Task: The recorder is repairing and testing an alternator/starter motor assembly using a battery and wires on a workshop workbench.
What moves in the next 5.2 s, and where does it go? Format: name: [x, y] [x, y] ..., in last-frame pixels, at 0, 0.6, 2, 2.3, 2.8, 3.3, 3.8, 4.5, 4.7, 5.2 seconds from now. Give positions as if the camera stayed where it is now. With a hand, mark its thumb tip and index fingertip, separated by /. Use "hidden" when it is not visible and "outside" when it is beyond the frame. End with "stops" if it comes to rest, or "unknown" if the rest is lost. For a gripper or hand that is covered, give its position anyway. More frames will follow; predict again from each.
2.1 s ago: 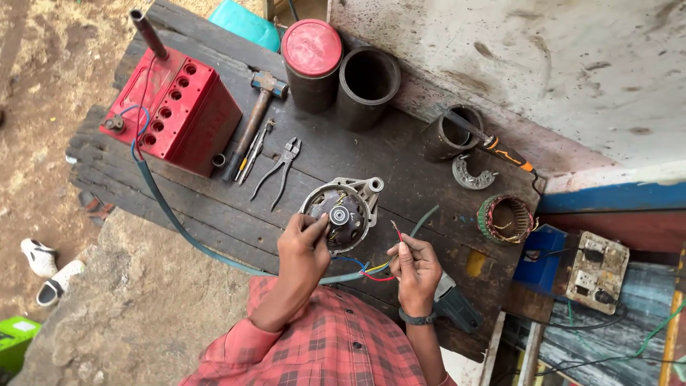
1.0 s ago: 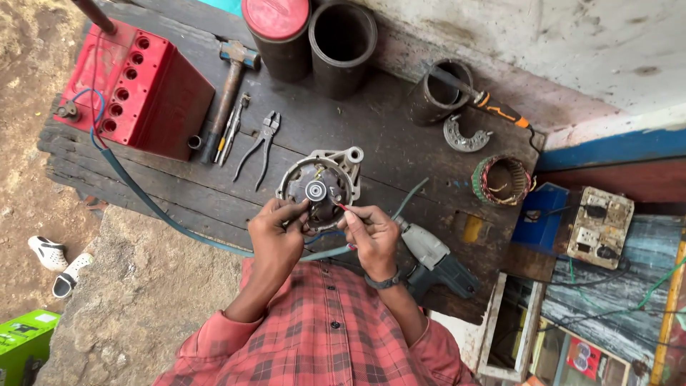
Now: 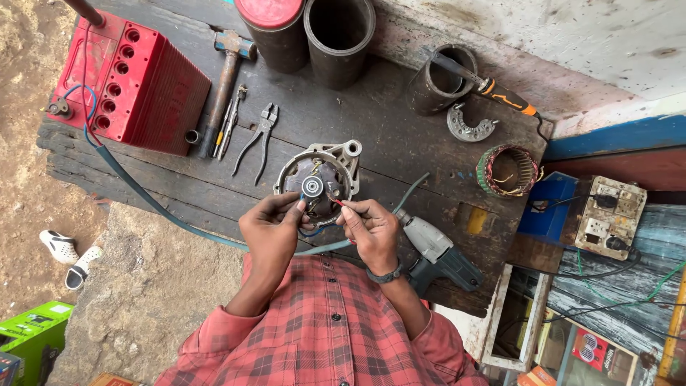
red wire lead: [339, 203] [320, 223] [335, 201] [323, 212] [325, 207] [332, 201] [337, 196] [320, 216] [325, 216] [338, 209]
left hand: [301, 202]/[301, 193] [301, 202]/[284, 201] [301, 202]/[281, 199] [300, 202]/[281, 198] [299, 202]/[280, 198] [299, 201]/[280, 198] [299, 202]/[281, 197] [299, 204]/[281, 199] [297, 206]/[276, 203] [298, 204]/[275, 203]
right hand: [349, 212]/[345, 207] [337, 221]/[332, 218] [343, 208]/[341, 203] [334, 214]/[332, 210] [334, 214]/[332, 209] [340, 208]/[338, 202] [342, 204]/[341, 199] [332, 217]/[330, 211] [333, 221]/[330, 216] [347, 216]/[344, 210]

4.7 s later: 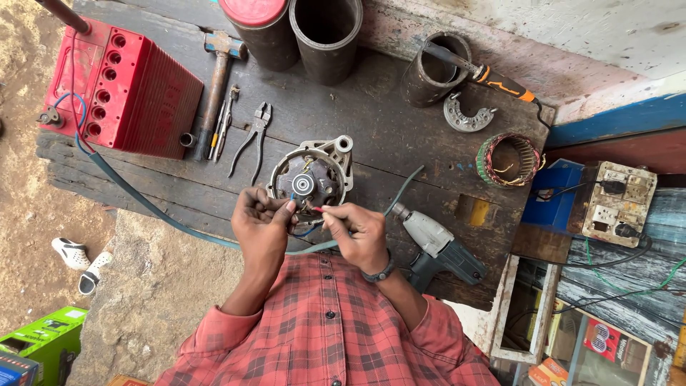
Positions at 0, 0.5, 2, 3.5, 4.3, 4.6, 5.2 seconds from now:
red wire lead: [318, 210] [331, 203] [319, 201] [310, 208] [334, 196] [316, 207] [312, 209]
right hand: [326, 216]/[324, 211] [341, 210]/[337, 204] [329, 205]/[327, 199] [322, 208]/[321, 203] [342, 202]/[341, 196] [327, 209]/[326, 202] [322, 210]/[322, 206]

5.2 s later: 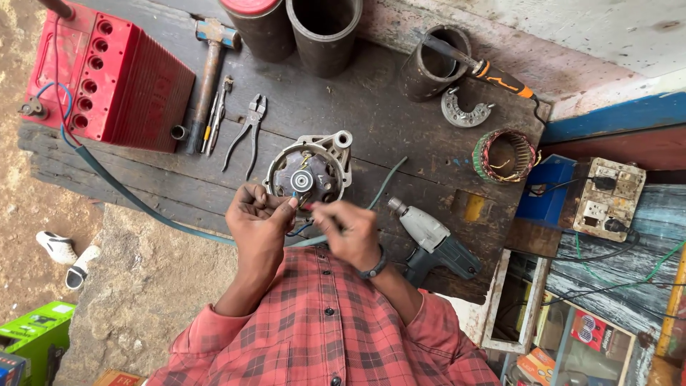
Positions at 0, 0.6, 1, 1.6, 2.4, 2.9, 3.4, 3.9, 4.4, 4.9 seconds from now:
red wire lead: [309, 208] [327, 192] [315, 199] [330, 190] [327, 193] [276, 214] [244, 224] [239, 230] [237, 216] [225, 189]
blue wire lead: [298, 231] [301, 229] [303, 228] [303, 229] [309, 224] [297, 229] [289, 231] [287, 227] [285, 232] [275, 163]
left hand: [291, 198]/[266, 197] [293, 198]/[268, 197] [294, 198]/[268, 197] [293, 199]/[267, 196] [293, 196]/[271, 186] [261, 212]/[240, 210] [235, 226]/[211, 230] [229, 228]/[205, 232] [221, 228]/[207, 219] [121, 177]/[115, 168]
right hand: [319, 210]/[319, 205] [330, 200]/[331, 195] [324, 205]/[324, 201] [331, 200]/[331, 193] [330, 201]/[330, 195] [284, 219]/[282, 212] [253, 226]/[250, 220] [247, 227]/[246, 221] [247, 222]/[243, 213] [226, 201]/[227, 192]

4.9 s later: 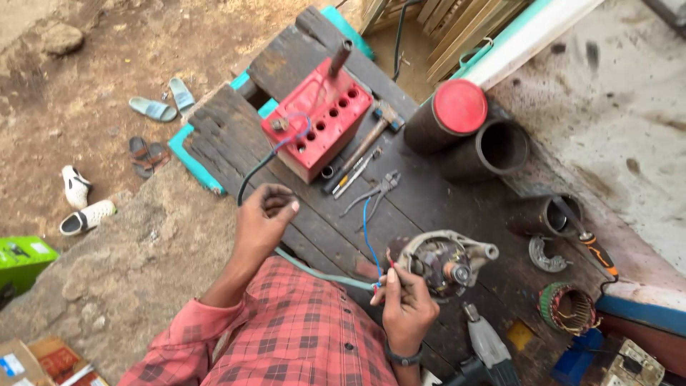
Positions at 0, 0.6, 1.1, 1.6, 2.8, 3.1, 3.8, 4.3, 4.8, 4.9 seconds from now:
red wire lead: [392, 264] [367, 252] [370, 249] [375, 261] [394, 251] [385, 258] [382, 263] [383, 238] [388, 225] [379, 223]
blue wire lead: [366, 232] [366, 232] [366, 232] [366, 232] [356, 244] [354, 248] [348, 248] [347, 242] [340, 223] [374, 205]
tubular metal socket spanner: [340, 58] [350, 55] [357, 52] hidden [332, 52] stops
left hand: [296, 204]/[288, 191] [353, 50]/[351, 39] [344, 69]/[348, 57] [350, 75]/[364, 26] [359, 241]/[353, 248] [356, 247]/[349, 250] [343, 249]/[341, 257] [338, 238]/[338, 241] [333, 192]/[335, 191] [327, 154]/[326, 147]
right hand: [391, 275]/[393, 267] [361, 257]/[363, 253] [368, 251]/[369, 247] [374, 266]/[377, 260] [396, 265]/[395, 261] [391, 270]/[390, 266] [381, 273]/[382, 268] [382, 249]/[381, 245] [387, 229]/[386, 227] [381, 228]/[380, 225]

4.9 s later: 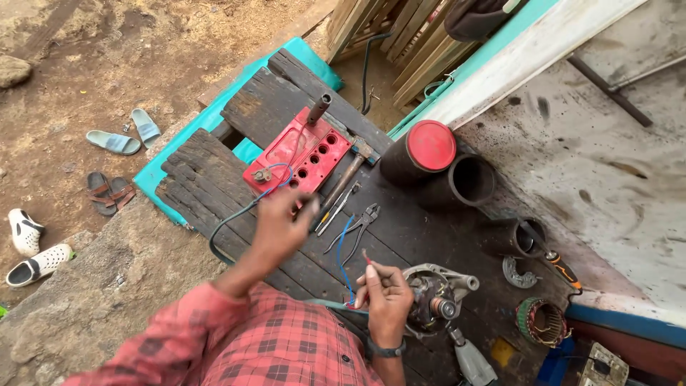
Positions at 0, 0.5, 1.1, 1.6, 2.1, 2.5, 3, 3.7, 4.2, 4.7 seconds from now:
red wire lead: [368, 262] [359, 262] [357, 240] [401, 249] stops
tubular metal socket spanner: [318, 109] [308, 86] [240, 125] [254, 145] [269, 112] [303, 88] [308, 93] [323, 94] [324, 96] [330, 101]
left hand: [317, 205]/[315, 198] [309, 83]/[302, 69] [255, 108]/[253, 108] [256, 129]/[264, 127] [265, 108]/[258, 92] [307, 96]/[304, 83] [314, 101]/[307, 91] [321, 107]/[318, 93] [321, 112]/[319, 94] [317, 112]/[331, 104]
right hand: [372, 271]/[370, 267] [362, 266]/[361, 261] [358, 244]/[357, 242] [361, 200]/[372, 196] [320, 158]/[325, 161] [315, 137]/[315, 140] [318, 135]/[321, 138] [321, 141]/[322, 146] [323, 136]/[329, 147] [367, 151]/[371, 158]

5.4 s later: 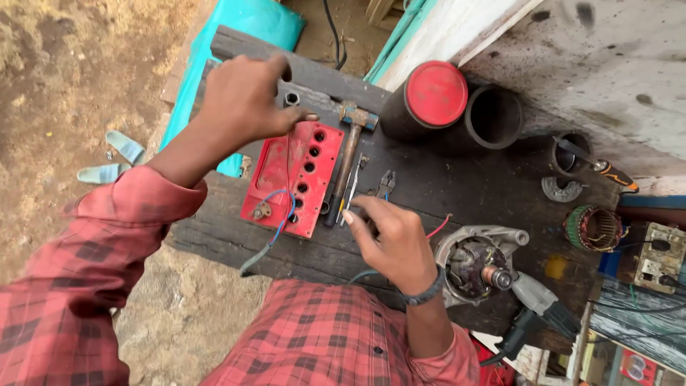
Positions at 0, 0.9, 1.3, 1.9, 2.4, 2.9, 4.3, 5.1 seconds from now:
tubular metal socket spanner: [292, 104] [288, 110] [288, 107] [284, 98] [268, 86] [352, 233] [288, 122] [282, 115]
left hand: [308, 116]/[280, 83] [298, 123]/[279, 111] [291, 113]/[285, 110] [286, 115]/[289, 104] [287, 102]/[278, 98] [337, 240]/[358, 215] [285, 157]/[284, 142] [286, 155]/[288, 138]
right hand: [351, 213]/[357, 202] [345, 227]/[350, 209] [344, 229]/[350, 208] [364, 249]/[371, 234] [357, 239]/[355, 226] [372, 234]/[361, 213] [306, 121]/[289, 96] [283, 122]/[272, 101]

